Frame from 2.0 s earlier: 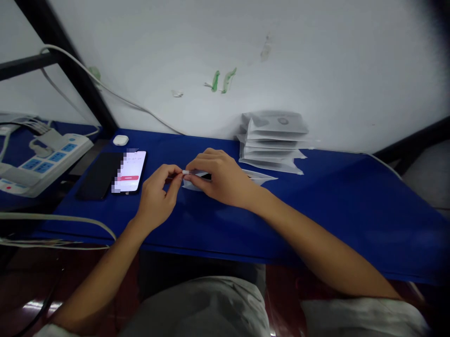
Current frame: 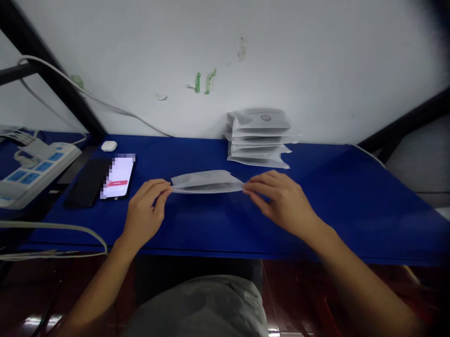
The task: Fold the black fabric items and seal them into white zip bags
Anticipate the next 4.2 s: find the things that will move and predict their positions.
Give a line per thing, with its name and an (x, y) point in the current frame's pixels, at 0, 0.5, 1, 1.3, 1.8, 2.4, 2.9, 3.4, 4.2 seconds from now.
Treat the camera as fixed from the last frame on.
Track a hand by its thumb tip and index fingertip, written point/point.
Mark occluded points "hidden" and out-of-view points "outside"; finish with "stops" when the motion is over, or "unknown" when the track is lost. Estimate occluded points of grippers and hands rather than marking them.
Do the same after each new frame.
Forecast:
white translucent zip bag: (205, 182) (205, 189) (204, 189) (204, 190) (208, 192) (217, 191) (269, 142) (277, 105) (273, 110)
left hand: (168, 191)/(174, 191) (185, 199)/(181, 183) (178, 192)/(178, 195) (176, 193)/(178, 198) (178, 191)/(180, 197) (184, 189)/(187, 193) (225, 140)/(227, 145) (242, 108)/(243, 113) (244, 111)/(240, 114)
right hand: (246, 192)/(241, 192) (233, 194)/(231, 188) (233, 192)/(233, 198) (233, 193)/(234, 200) (239, 196)/(238, 203) (253, 198)/(254, 207) (320, 151)/(315, 166) (319, 112)/(317, 120) (314, 113)/(307, 116)

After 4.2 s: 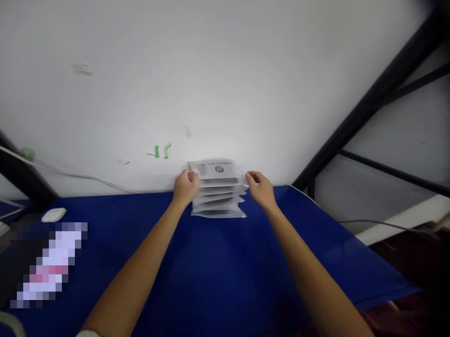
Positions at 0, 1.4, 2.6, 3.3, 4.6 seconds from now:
left hand: (196, 173)/(194, 174) (151, 276)/(150, 250) (153, 274)/(153, 248) (200, 201)/(195, 185) (191, 177)/(193, 178)
right hand: (246, 174)/(244, 174) (177, 274)/(177, 248) (178, 275)/(176, 249) (241, 208)/(236, 200) (247, 184)/(246, 188)

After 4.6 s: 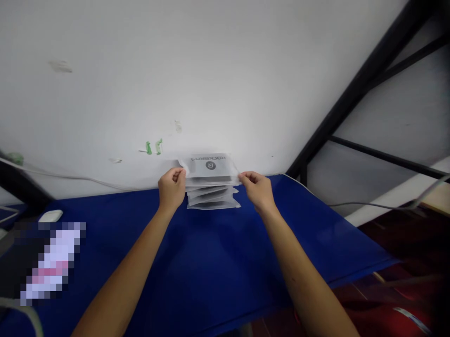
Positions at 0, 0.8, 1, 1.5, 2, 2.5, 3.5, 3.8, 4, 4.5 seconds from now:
white translucent zip bag: (211, 168) (150, 241) (149, 243) (147, 239) (145, 238) (145, 235) (146, 233) (155, 233) (159, 233) (163, 233)
left hand: (184, 171)/(186, 172) (115, 251)/(120, 249) (114, 254)/(119, 252) (112, 251)/(119, 243) (119, 250)/(122, 235) (158, 256)/(162, 256) (163, 251)/(165, 248) (136, 258)/(143, 254) (121, 264)/(127, 258) (135, 228)/(128, 217)
right hand: (239, 175)/(239, 179) (182, 241)/(183, 246) (180, 245)/(181, 250) (179, 245)/(180, 249) (188, 249)/(175, 241) (183, 250)/(179, 250) (186, 242)/(179, 245) (195, 239)/(190, 242) (199, 238)/(194, 241) (189, 221)/(188, 220)

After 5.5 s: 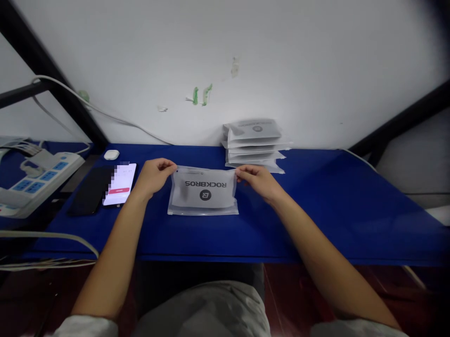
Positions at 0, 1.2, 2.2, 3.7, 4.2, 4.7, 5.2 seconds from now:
white translucent zip bag: (204, 191) (229, 152) (179, 153) (156, 166) stops
black fabric item: hidden (204, 193) (204, 193) (204, 188) (215, 195) (214, 196) (230, 207)
left hand: (178, 166)/(176, 168) (165, 116)/(168, 117) (180, 209)/(188, 200) (187, 181)/(187, 172) (205, 192)/(208, 189) (191, 181)/(193, 174) (218, 194)/(213, 184)
right hand: (234, 171)/(235, 175) (294, 132)/(291, 138) (213, 129)/(215, 135) (215, 187)/(219, 181) (215, 182)/(213, 179) (241, 204)/(230, 204) (268, 209)/(256, 207)

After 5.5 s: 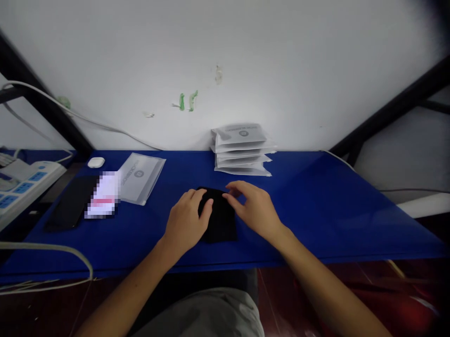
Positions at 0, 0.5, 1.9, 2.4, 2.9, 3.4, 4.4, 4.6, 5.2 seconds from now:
black fabric item: (217, 216) (208, 211) (205, 203) (203, 191) (201, 202) (201, 204) (204, 193) (196, 171) (199, 214)
left hand: (210, 202)/(210, 194) (195, 211)/(200, 206) (185, 208)/(186, 205) (154, 185)/(160, 177) (172, 195)/(172, 180) (173, 193)/(172, 186) (160, 175)/(168, 173) (140, 187)/(150, 194) (177, 219)/(175, 208)
right hand: (229, 194)/(226, 191) (210, 232)/(211, 212) (213, 195)/(209, 196) (235, 184)/(236, 189) (215, 191)/(217, 185) (235, 201)/(235, 198) (253, 181)/(250, 183) (262, 193)/(262, 194) (229, 223)/(230, 214)

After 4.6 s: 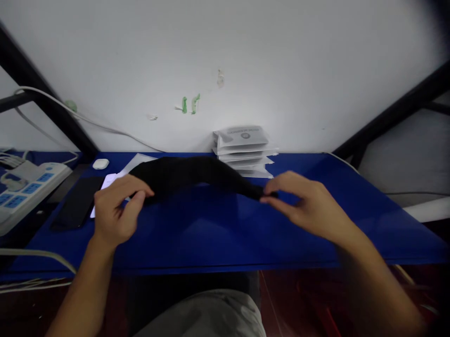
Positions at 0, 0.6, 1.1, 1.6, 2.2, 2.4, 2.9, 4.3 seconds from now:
black fabric item: (197, 173) (200, 215) (204, 199) (199, 216) stops
left hand: (143, 189)/(153, 195) (178, 220)/(176, 210) (171, 207)/(172, 208) (176, 215)/(172, 198) (168, 209)/(163, 192) (174, 224)/(167, 204) (179, 271)/(179, 246) (185, 252)/(189, 230)
right hand: (262, 195)/(263, 196) (230, 225)/(231, 215) (247, 208)/(247, 210) (219, 219)/(215, 199) (226, 226)/(222, 199) (222, 242)/(217, 210) (241, 272)/(227, 247) (233, 250)/(226, 228)

